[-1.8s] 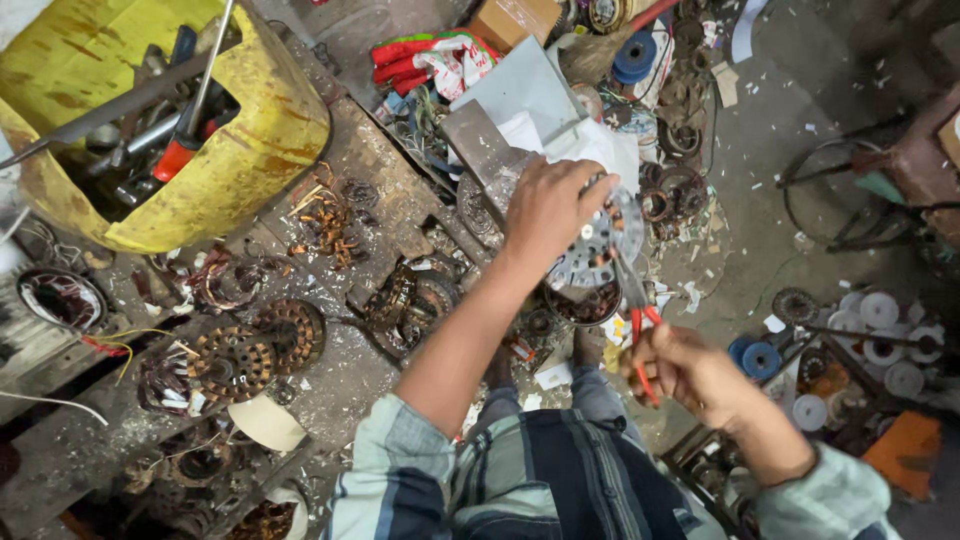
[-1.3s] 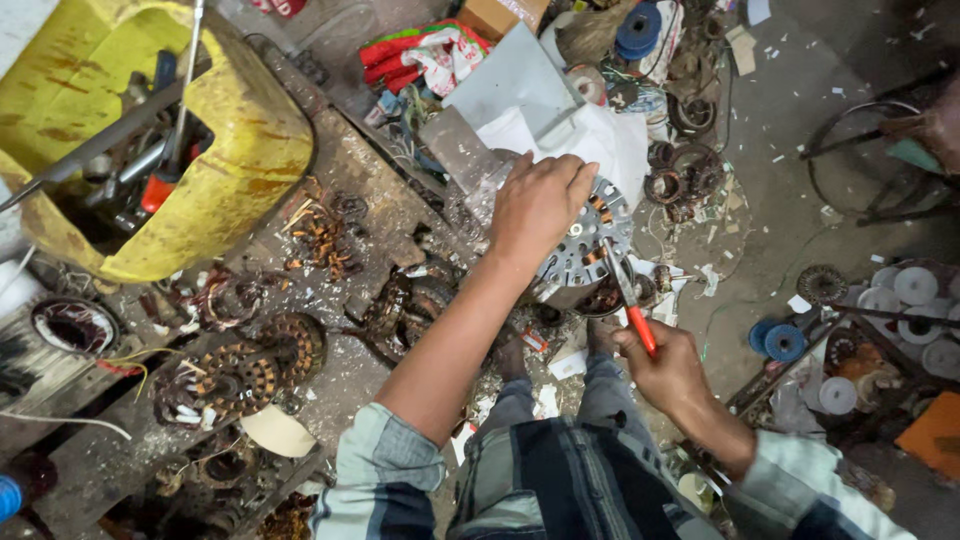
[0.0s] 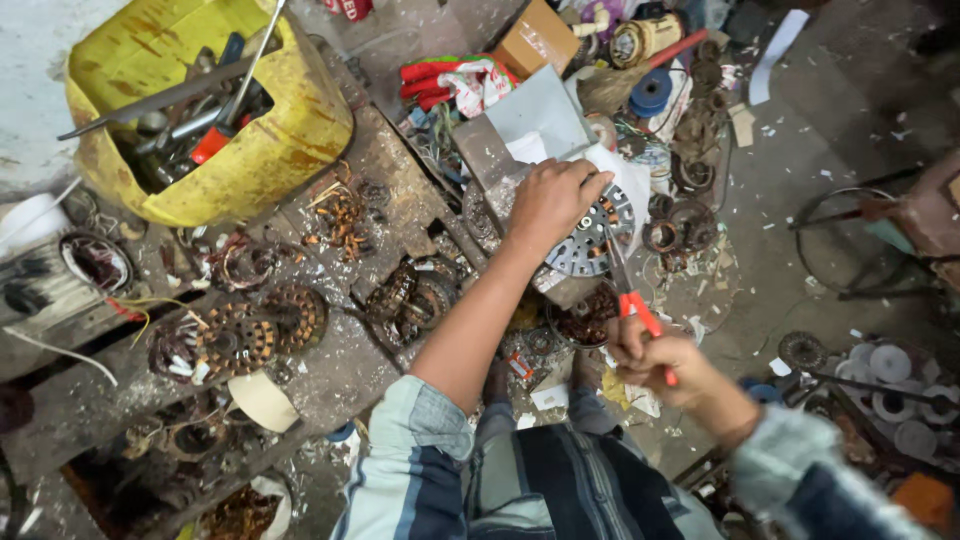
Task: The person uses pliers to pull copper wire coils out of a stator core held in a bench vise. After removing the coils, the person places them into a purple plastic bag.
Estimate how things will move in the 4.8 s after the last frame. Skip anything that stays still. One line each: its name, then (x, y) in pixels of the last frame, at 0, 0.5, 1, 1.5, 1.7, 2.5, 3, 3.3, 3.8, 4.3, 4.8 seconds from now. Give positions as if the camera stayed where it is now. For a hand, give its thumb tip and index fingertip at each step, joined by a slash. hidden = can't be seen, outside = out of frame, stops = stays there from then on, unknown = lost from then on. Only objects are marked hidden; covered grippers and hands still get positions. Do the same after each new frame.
orange-handled long-nose pliers: (629, 303) (614, 308) (588, 329) (606, 335) (642, 337) (626, 313) (615, 296) (601, 312) (611, 287) (505, 178) (470, 105)
round slotted grey stator core: (583, 226) (570, 222) (576, 202) (576, 202) (576, 202) (586, 217) (583, 225) (591, 224) (596, 202) (560, 223) (560, 214)
left hand: (608, 177)/(589, 172) (595, 174)/(579, 172) (582, 301)/(584, 283) (373, 226)/(375, 191) (355, 163)/(303, 137) (614, 208)/(610, 168) (620, 212)/(614, 176) (617, 210)/(613, 172) (600, 216)/(598, 193) (595, 207)/(601, 162) (621, 178)/(592, 127)
right hand: (642, 363)/(644, 352) (603, 362)/(595, 356) (600, 375)/(585, 367) (607, 375)/(594, 362) (627, 377)/(620, 359) (637, 321)/(603, 330) (599, 309)/(610, 306) (587, 334)/(587, 324) (594, 324)/(585, 312) (544, 211)/(537, 190) (522, 145)/(497, 106)

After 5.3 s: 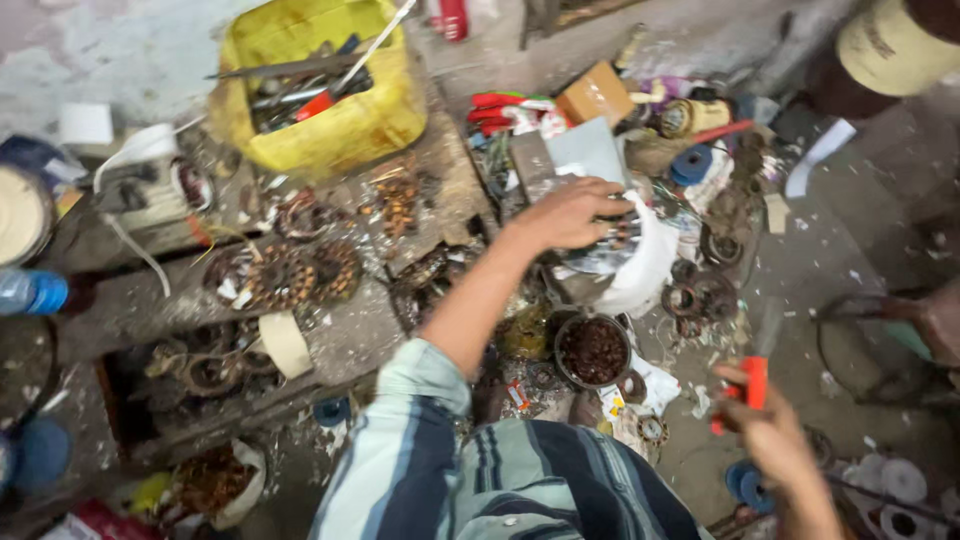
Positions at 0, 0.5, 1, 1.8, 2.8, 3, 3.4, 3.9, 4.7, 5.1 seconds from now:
orange-handled long-nose pliers: (754, 372) (634, 327) (619, 327) (604, 334) (636, 322) (601, 314) (637, 274) (447, 164) (952, 350) (759, 382)
round slotted grey stator core: (597, 233) (600, 240) (603, 253) (600, 257) (609, 262) (608, 264) (616, 245) (619, 244) (624, 240) (588, 240)
left hand: (609, 231)/(633, 207) (629, 234)/(641, 212) (628, 236)/(634, 210) (612, 232)/(628, 213) (623, 224)/(635, 218) (618, 223)/(634, 216) (641, 238)/(637, 214) (640, 210)/(634, 173) (644, 239)/(657, 205) (619, 231)/(633, 205)
right hand: (724, 399)/(718, 368) (640, 351)/(617, 346) (608, 353)/(601, 345) (587, 357)/(578, 359) (643, 388)/(637, 379) (607, 382)/(613, 371) (640, 332)/(623, 314) (468, 165)/(473, 154) (889, 453)/(895, 454) (777, 480)/(761, 463)

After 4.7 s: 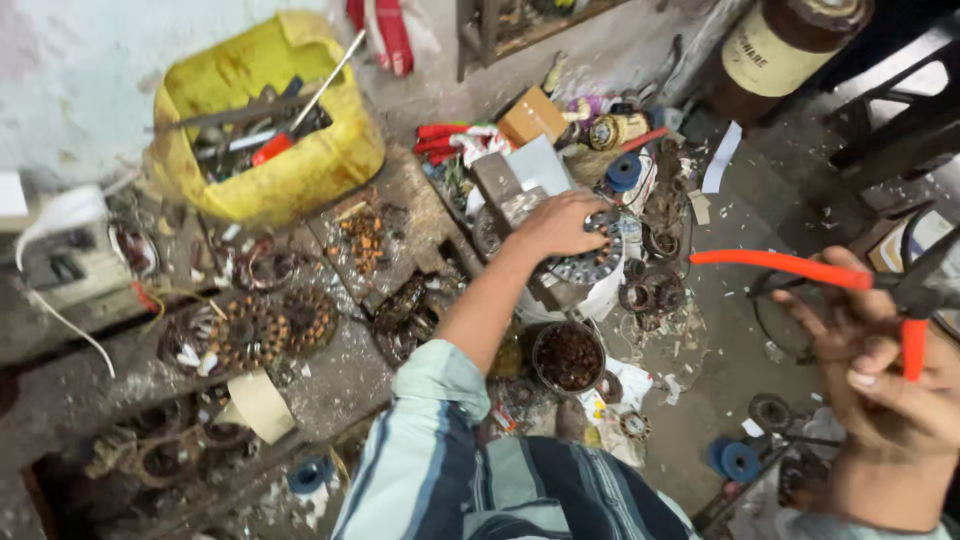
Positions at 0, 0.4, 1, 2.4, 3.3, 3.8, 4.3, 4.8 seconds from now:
orange-handled long-nose pliers: (885, 285) (735, 347) (838, 314) (611, 306) (616, 317) (612, 316) (597, 316) (592, 320)
round slotted grey stator core: (582, 245) (562, 249) (552, 251) (568, 247) (564, 256) (564, 257) (558, 257) (569, 258)
left hand: (602, 239)/(608, 208) (579, 235)/(587, 210) (560, 233)/(572, 209) (578, 220)/(582, 207) (575, 224)/(578, 216) (573, 227)/(572, 219) (569, 218)/(571, 217) (582, 218)/(581, 222)
right hand: (858, 382)/(863, 381) (769, 431)/(751, 419) (806, 361)/(797, 346) (629, 309)/(599, 326) (626, 316)/(603, 341) (617, 340)/(618, 336) (613, 316)/(591, 338) (590, 340)/(587, 334)

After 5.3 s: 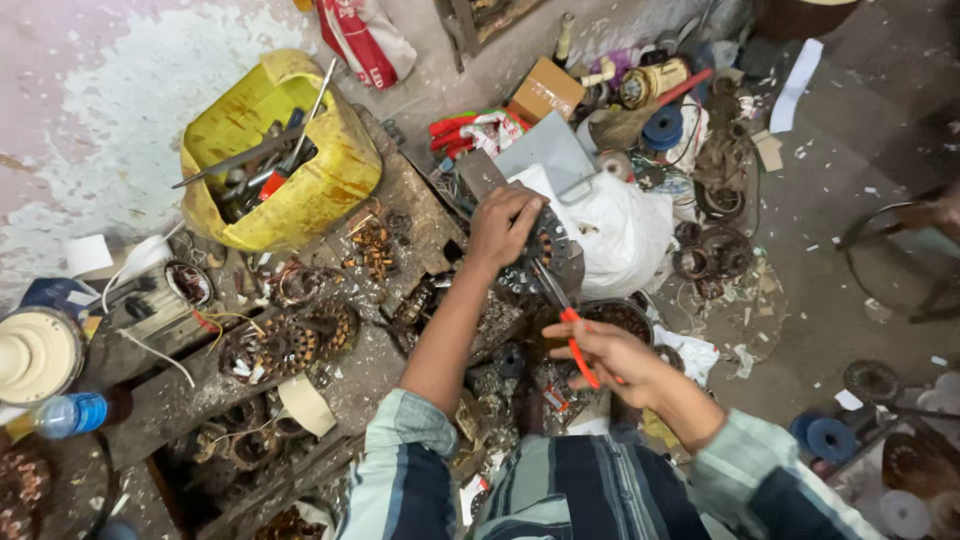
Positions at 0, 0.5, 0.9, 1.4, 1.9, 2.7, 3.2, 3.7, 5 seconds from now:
orange-handled long-nose pliers: (567, 314) (588, 329) (592, 319) (608, 326) (603, 321) (481, 223) (418, 170) (574, 173) (605, 327)
round slotted grey stator core: (526, 249) (545, 264) (549, 257) (555, 249) (564, 252) (554, 264) (544, 254) (533, 244) (549, 251)
left hand: (535, 201)/(538, 202) (558, 207)/(545, 224) (566, 198)/(551, 216) (570, 187)/(556, 207) (584, 194)/(566, 215) (563, 204)/(565, 175) (567, 192)/(553, 176) (530, 180)/(523, 172) (568, 214)/(555, 202)
right hand: (576, 322)/(552, 333) (579, 367)/(596, 372) (580, 346)/(595, 330) (600, 373)/(606, 331) (606, 369)/(588, 345) (534, 250)/(502, 221) (460, 182)/(460, 174) (567, 212)/(595, 200) (612, 359)/(595, 349)

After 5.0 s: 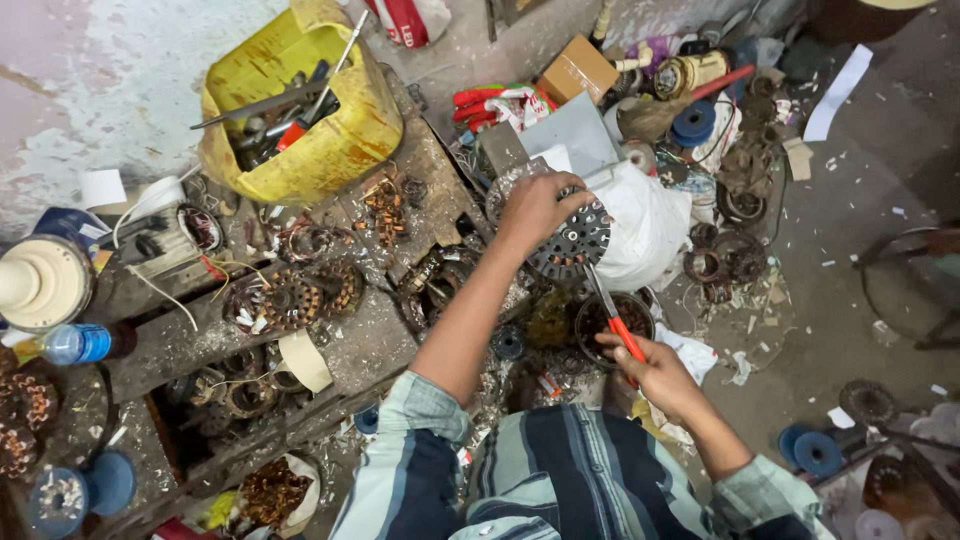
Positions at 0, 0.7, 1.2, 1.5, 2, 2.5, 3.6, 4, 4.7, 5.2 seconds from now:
orange-handled long-nose pliers: (614, 320) (599, 304) (581, 317) (581, 301) (624, 286) (605, 304) (587, 305) (597, 325) (615, 315) (603, 299)
round slotted grey stator core: (567, 235) (561, 244) (533, 260) (539, 248) (560, 242) (565, 236) (550, 227) (550, 227) (559, 228) (566, 230)
left hand: (591, 199)/(579, 186) (579, 207)/(572, 196) (552, 210)/(552, 195) (543, 212)/(540, 201) (563, 203)/(560, 190) (583, 198)/(575, 187) (565, 285)/(578, 254) (445, 239)/(441, 208) (583, 230)/(588, 174) (589, 194)/(583, 183)
right hand: (616, 352)/(601, 340) (596, 318)/(595, 313) (599, 368)/(571, 358) (574, 325)/(576, 326) (632, 310)/(624, 288) (617, 357)/(606, 352) (606, 356)/(587, 354) (614, 370)/(584, 344) (608, 351)/(598, 343) (599, 314)/(583, 321)

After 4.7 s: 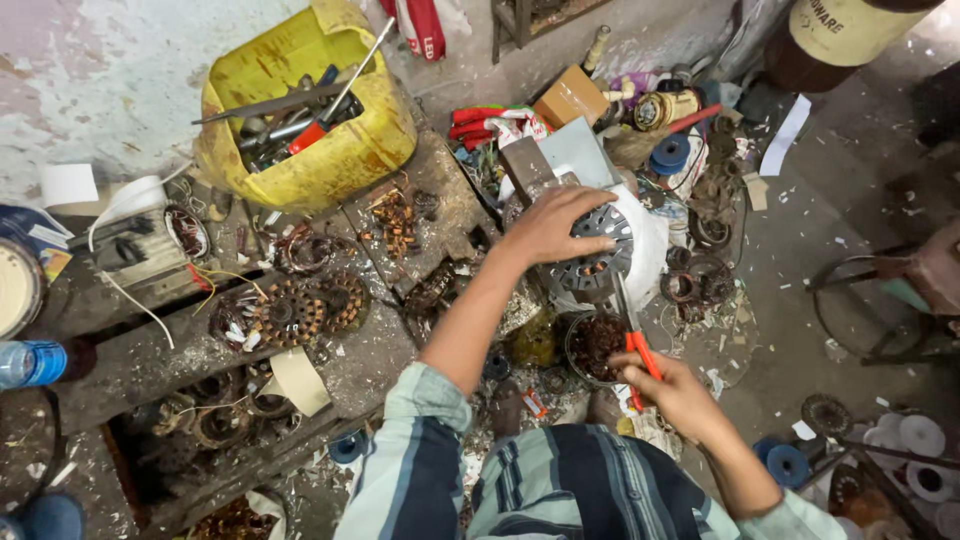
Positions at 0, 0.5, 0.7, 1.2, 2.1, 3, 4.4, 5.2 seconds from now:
orange-handled long-nose pliers: (633, 336) (624, 319) (620, 322) (631, 322) (647, 294) (598, 294) (612, 336) (685, 367)
round slotted grey stator core: (588, 247) (589, 250) (588, 254) (591, 260) (596, 260) (564, 262) (591, 246) (591, 246)
left hand: (612, 250)/(615, 195) (614, 214)/(603, 204) (606, 213)/(595, 209) (623, 226)/(611, 217) (613, 216)/(603, 214) (558, 214)/(563, 202) (555, 304)/(565, 271) (434, 187)/(403, 174)
right hand: (628, 373)/(615, 364) (622, 335)/(602, 342) (606, 350)/(609, 345) (647, 327)/(617, 345) (682, 336)/(675, 321) (600, 349)/(577, 320) (631, 397)/(603, 375) (674, 403)/(665, 388)

